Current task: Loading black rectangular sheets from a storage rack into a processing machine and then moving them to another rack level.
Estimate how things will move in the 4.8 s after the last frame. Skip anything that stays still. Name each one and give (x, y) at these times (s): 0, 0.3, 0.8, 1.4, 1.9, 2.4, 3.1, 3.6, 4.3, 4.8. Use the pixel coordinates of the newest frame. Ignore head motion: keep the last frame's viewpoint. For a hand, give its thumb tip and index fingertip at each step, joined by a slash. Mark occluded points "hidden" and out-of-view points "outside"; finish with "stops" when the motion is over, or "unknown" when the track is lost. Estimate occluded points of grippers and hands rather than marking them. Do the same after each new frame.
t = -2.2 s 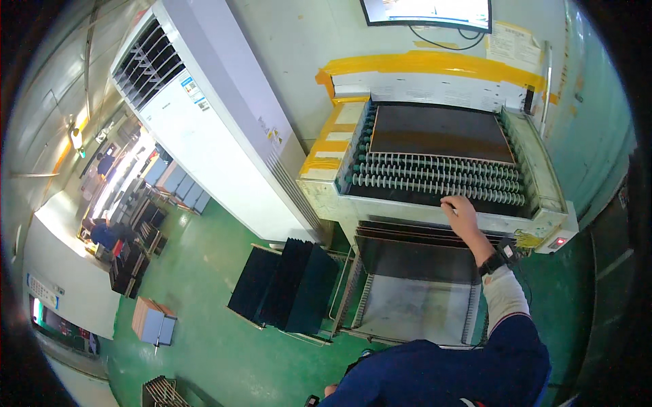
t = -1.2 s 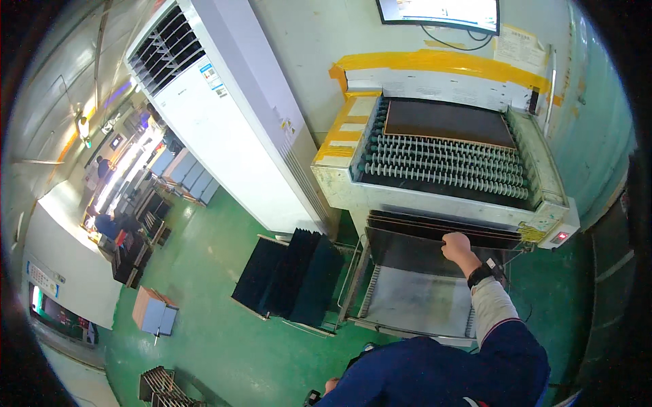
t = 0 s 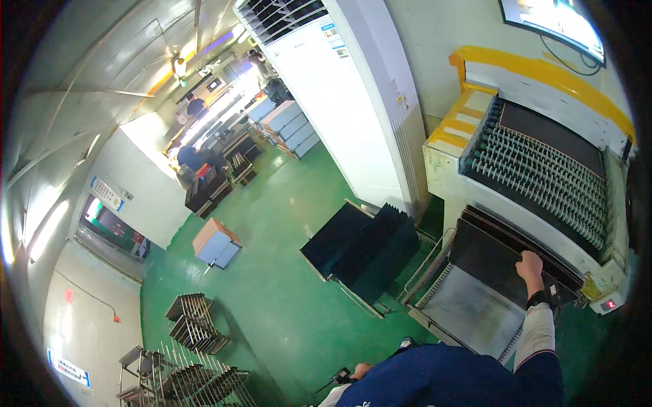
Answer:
black rectangular sheet: (496, 264) (495, 264) (495, 265) (496, 265) (495, 265) (497, 266) (495, 263) (501, 258) (563, 175) (554, 183)
left hand: (373, 370)/(371, 369) (376, 368)/(373, 368) (375, 368)/(374, 368) (374, 366)/(372, 367) (375, 366)/(373, 368) (374, 366)/(373, 366) (373, 374)/(370, 372) (376, 373)/(374, 371) (383, 355)/(381, 356) (379, 354)/(376, 355)
right hand: (520, 264)/(523, 257) (519, 264)/(523, 255) (519, 264)/(522, 258) (519, 265)/(523, 259) (519, 265)/(523, 258) (520, 266)/(523, 259) (520, 264)/(523, 258) (527, 261)/(532, 252) (600, 235)/(598, 227) (565, 216)/(565, 214)

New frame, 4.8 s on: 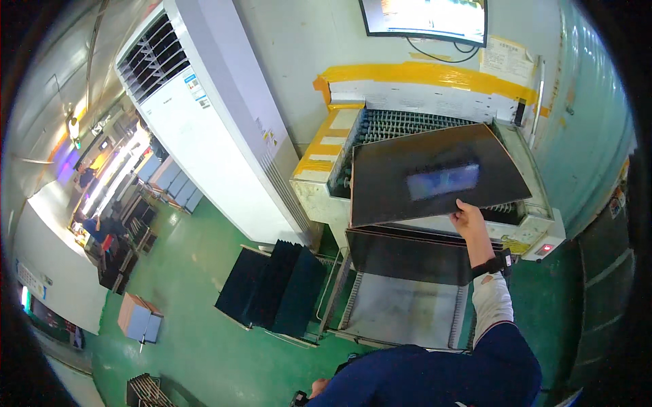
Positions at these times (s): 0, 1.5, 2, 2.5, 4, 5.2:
black rectangular sheet: (436, 175) (427, 141) (429, 137) (422, 128) stops
right hand: (459, 200)/(459, 198) (420, 179)/(423, 168) (423, 173)/(428, 163) (427, 207)/(427, 200) (424, 255)/(425, 248) (422, 254)/(424, 246)

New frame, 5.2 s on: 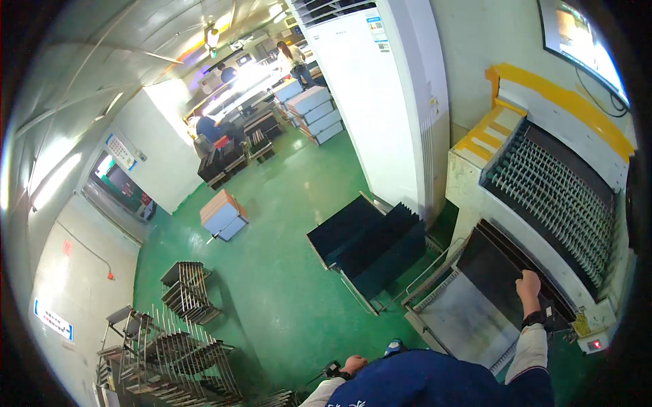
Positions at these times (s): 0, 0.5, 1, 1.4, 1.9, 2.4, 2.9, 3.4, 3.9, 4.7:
black rectangular sheet: (502, 273) (532, 237) (579, 200) (570, 217) (576, 199) (576, 191) (579, 186) (579, 169) stops
right hand: (520, 281)/(525, 275) (579, 257)/(585, 240) (600, 264)/(599, 258) (574, 256)/(572, 259) (568, 237)/(563, 238) (558, 239)/(564, 229) (559, 231)/(565, 221) (533, 259)/(537, 250) (523, 275)/(528, 269) (525, 278)/(530, 275)

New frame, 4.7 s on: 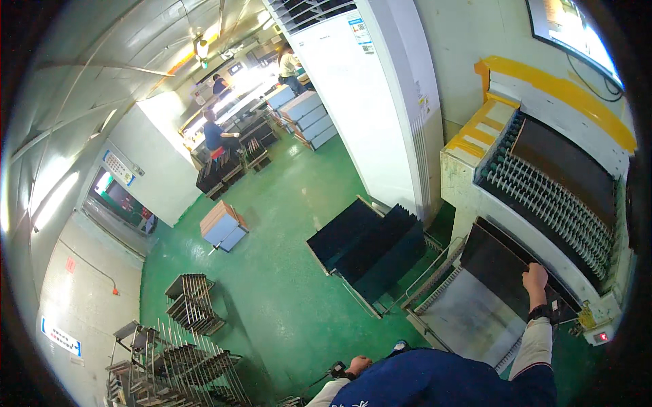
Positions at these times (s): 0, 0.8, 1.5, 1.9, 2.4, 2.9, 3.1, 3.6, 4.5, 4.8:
black rectangular sheet: (506, 268) (505, 269) (505, 270) (505, 269) (506, 269) (511, 270) (529, 259) (566, 207) (559, 214) (559, 210)
right hand: (526, 275)/(531, 271) (526, 274)/(531, 272) (526, 274)/(530, 272) (526, 274)/(530, 272) (527, 272)/(532, 270) (534, 270)/(539, 265) (554, 261)/(561, 251) (599, 267)/(601, 259) (569, 252)/(566, 253) (558, 251)/(553, 253)

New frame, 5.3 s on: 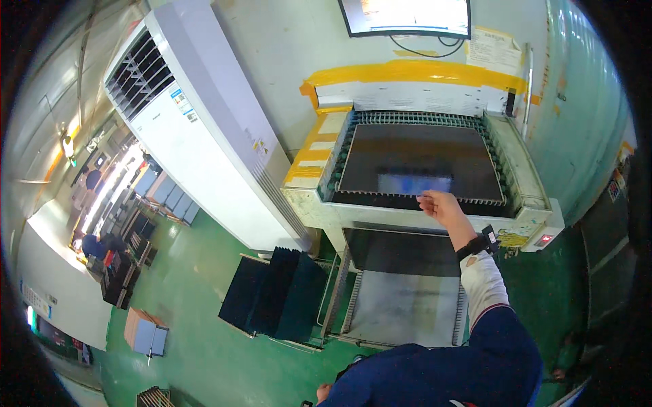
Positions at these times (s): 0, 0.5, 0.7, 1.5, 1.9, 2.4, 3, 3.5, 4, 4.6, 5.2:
black rectangular sheet: (420, 161) (424, 150) (423, 147) (428, 130) stops
black rectangular sheet: (403, 251) (403, 251) (403, 251) (403, 251) (403, 251) (403, 251) (403, 251) (412, 257) (414, 251) (432, 165) (442, 197)
right hand: (432, 191)/(425, 195) (422, 194)/(425, 180) (421, 187)/(425, 174) (413, 229)/(415, 221) (422, 239)/(424, 232) (424, 194)/(428, 182) (423, 260)/(425, 242) (426, 253)/(426, 238) (426, 242)/(431, 239) (496, 195)/(496, 191) (454, 230)/(457, 233)

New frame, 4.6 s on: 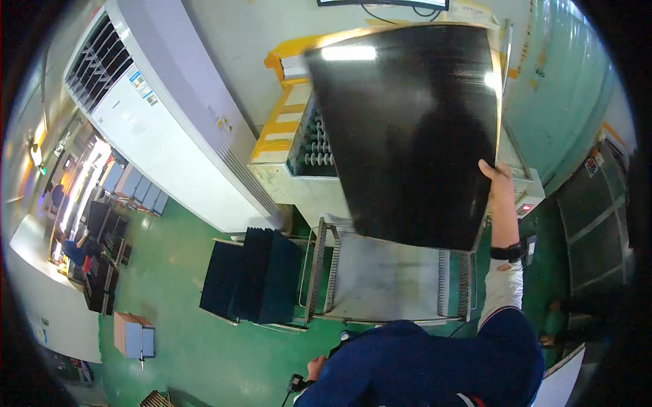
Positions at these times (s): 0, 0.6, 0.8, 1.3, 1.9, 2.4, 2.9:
black rectangular sheet: (410, 134) (420, 166) (411, 158) (399, 159) (401, 144) (402, 135) (402, 135)
left hand: (322, 356)/(323, 360) (323, 356)/(321, 360) (321, 355)/(321, 359) (324, 357)/(323, 363) (320, 359)/(320, 363) (321, 356)/(320, 361) (346, 323)/(345, 333)
right hand: (479, 164)/(478, 160) (436, 200)/(438, 203) (431, 193)/(432, 196) (417, 194)/(416, 196) (411, 179)/(402, 185) (406, 202)/(399, 206) (426, 288)/(427, 292)

